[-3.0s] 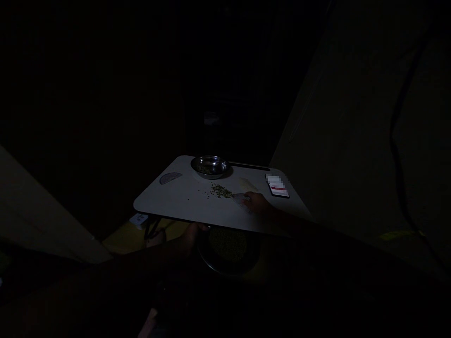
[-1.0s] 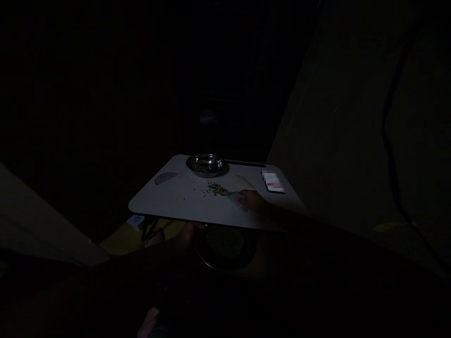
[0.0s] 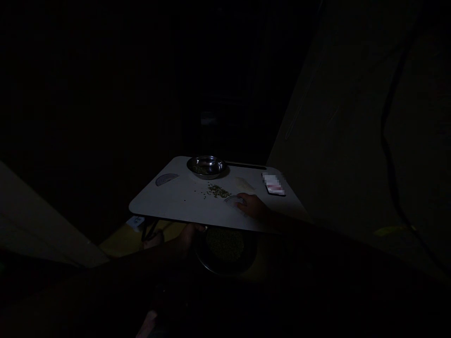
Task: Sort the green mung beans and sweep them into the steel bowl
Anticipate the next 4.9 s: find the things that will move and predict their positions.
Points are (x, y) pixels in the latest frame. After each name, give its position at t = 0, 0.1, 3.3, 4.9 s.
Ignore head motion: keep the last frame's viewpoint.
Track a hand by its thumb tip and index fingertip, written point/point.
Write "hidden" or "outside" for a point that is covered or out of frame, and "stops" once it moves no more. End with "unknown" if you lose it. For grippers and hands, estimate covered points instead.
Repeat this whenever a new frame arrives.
clear plastic protractor: (233, 202) (231, 203) (210, 194) (208, 220)
large steel bowl of mung beans: (225, 248) (226, 249) (215, 242) (221, 247)
left hand: (205, 230)/(207, 232) (205, 230)/(207, 232) (183, 229)/(182, 228) (199, 230)/(199, 229)
right hand: (237, 204)/(237, 197) (234, 205)/(233, 196) (212, 196)/(213, 193) (213, 223)/(212, 216)

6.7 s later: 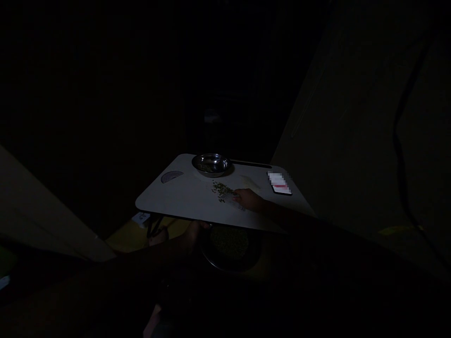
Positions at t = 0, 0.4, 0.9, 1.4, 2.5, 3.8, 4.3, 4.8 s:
right hand: (234, 199)/(233, 197) (241, 202)/(240, 199) (240, 206)/(238, 202) (242, 204)/(242, 202) (241, 201)/(240, 197) (235, 204)/(233, 199) (234, 201)/(233, 197) (229, 199)/(226, 191)

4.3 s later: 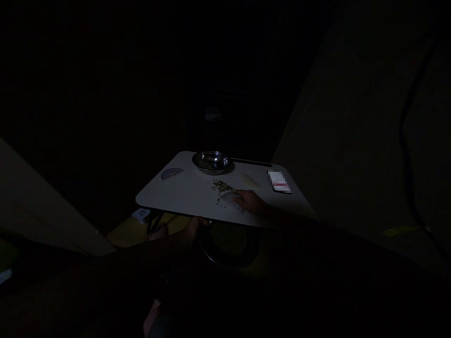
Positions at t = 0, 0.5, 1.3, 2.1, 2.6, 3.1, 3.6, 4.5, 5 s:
clear plastic protractor: (230, 198) (227, 195) (225, 199) (233, 205) (224, 204) (226, 192) (237, 187) (232, 189) (233, 189)
right hand: (234, 199)/(232, 195) (229, 196)/(225, 189) (228, 199)/(224, 191) (238, 206)/(236, 201) (228, 205)/(225, 198) (225, 190)/(229, 189) (239, 185)/(240, 183) (234, 186)/(236, 186) (238, 184)/(239, 184)

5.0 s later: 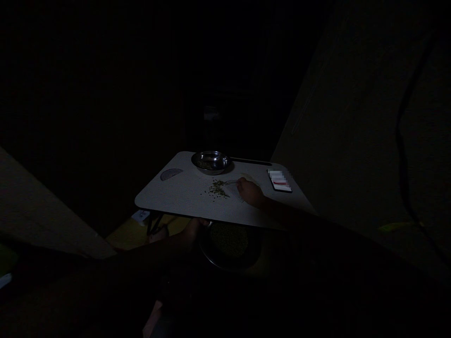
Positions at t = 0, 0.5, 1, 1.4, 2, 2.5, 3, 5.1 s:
clear plastic protractor: (233, 189) (231, 198) (232, 195) (233, 195) (228, 194) (226, 194) (223, 191) (231, 202)
right hand: (238, 184)/(239, 184) (233, 196)/(233, 192) (235, 194)/(235, 193) (236, 193)/(236, 191) (230, 195)/(231, 192) (230, 193)/(230, 192) (226, 191)/(227, 190) (234, 199)/(233, 200)

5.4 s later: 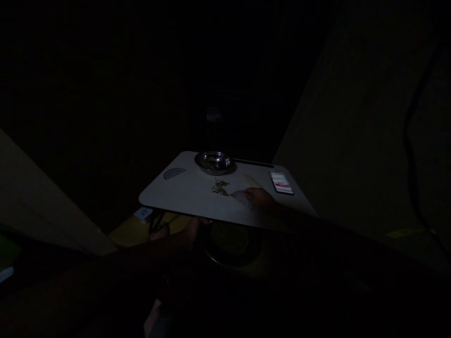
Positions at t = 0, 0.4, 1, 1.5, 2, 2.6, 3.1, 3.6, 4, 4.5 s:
clear plastic protractor: (240, 196) (245, 195) (230, 196) (228, 202) (234, 199) (227, 196) (228, 201) (232, 206) stops
right hand: (245, 194)/(244, 195) (250, 192)/(249, 193) (232, 192)/(233, 194) (231, 196)/(231, 197) (238, 195)/(237, 195) (229, 192)/(229, 192) (233, 197)/(230, 196) (237, 201)/(235, 201) stops

